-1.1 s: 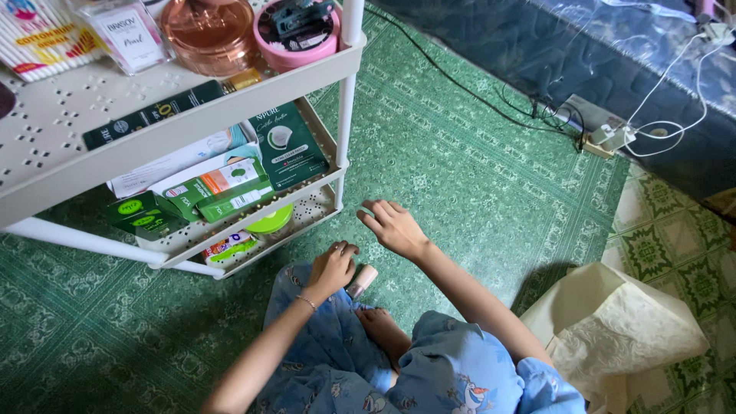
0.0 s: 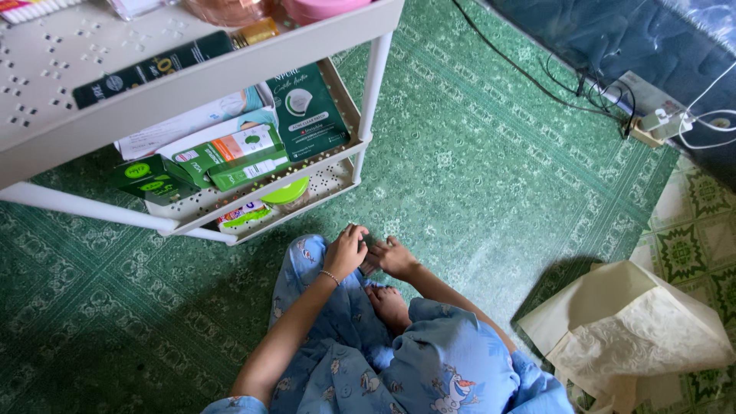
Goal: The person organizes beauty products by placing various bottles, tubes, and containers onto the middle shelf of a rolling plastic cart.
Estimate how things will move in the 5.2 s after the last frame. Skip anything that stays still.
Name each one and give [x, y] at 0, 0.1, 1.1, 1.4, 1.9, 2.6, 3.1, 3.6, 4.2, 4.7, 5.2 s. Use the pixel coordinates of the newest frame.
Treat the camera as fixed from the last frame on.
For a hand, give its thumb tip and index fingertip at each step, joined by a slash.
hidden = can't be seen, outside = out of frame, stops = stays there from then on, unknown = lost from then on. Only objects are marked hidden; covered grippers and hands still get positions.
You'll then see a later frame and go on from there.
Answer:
small beige cosmetic bottle: [369, 262] [369, 264] [361, 182] [340, 165] [284, 69] outside outside outside outside outside outside
left hand: [364, 244]/[364, 233] [363, 244]/[364, 234] [346, 192]/[349, 181] [339, 184]/[338, 163] [313, 102]/[294, 65] [246, 57]/[236, 42] [244, 53]/[226, 39] [249, 59]/[228, 44] [234, 54]/[212, 21] outside/[130, 214] unknown
right hand: [381, 263]/[367, 255] [381, 263]/[367, 254] [367, 191]/[365, 162] [350, 180]/[346, 126] [314, 64]/outside outside outside outside outside [372, 101]/[334, 169] [570, 217]/[398, 212]

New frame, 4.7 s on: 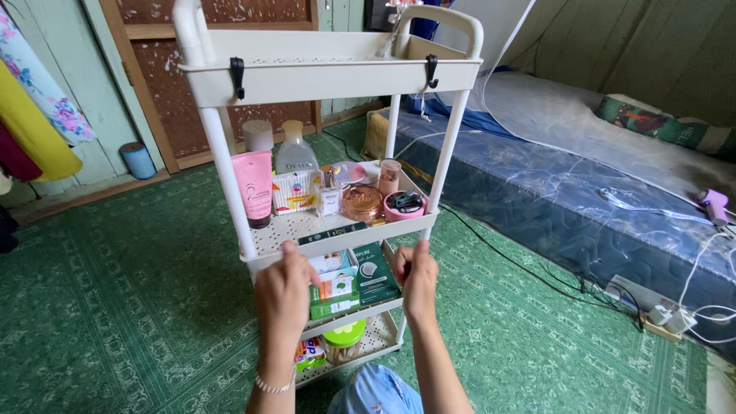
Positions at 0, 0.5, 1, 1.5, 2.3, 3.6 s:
left hand: [287, 243]/[310, 288] [212, 286]/[268, 315] [266, 280]/[297, 322] [276, 331]/[298, 359] [297, 368]/[317, 407] [282, 342]/[292, 301]
right hand: [427, 240]/[405, 277] [497, 252]/[443, 277] [417, 255]/[395, 291] [421, 298]/[407, 333] [410, 345]/[407, 376] outside/[531, 359]

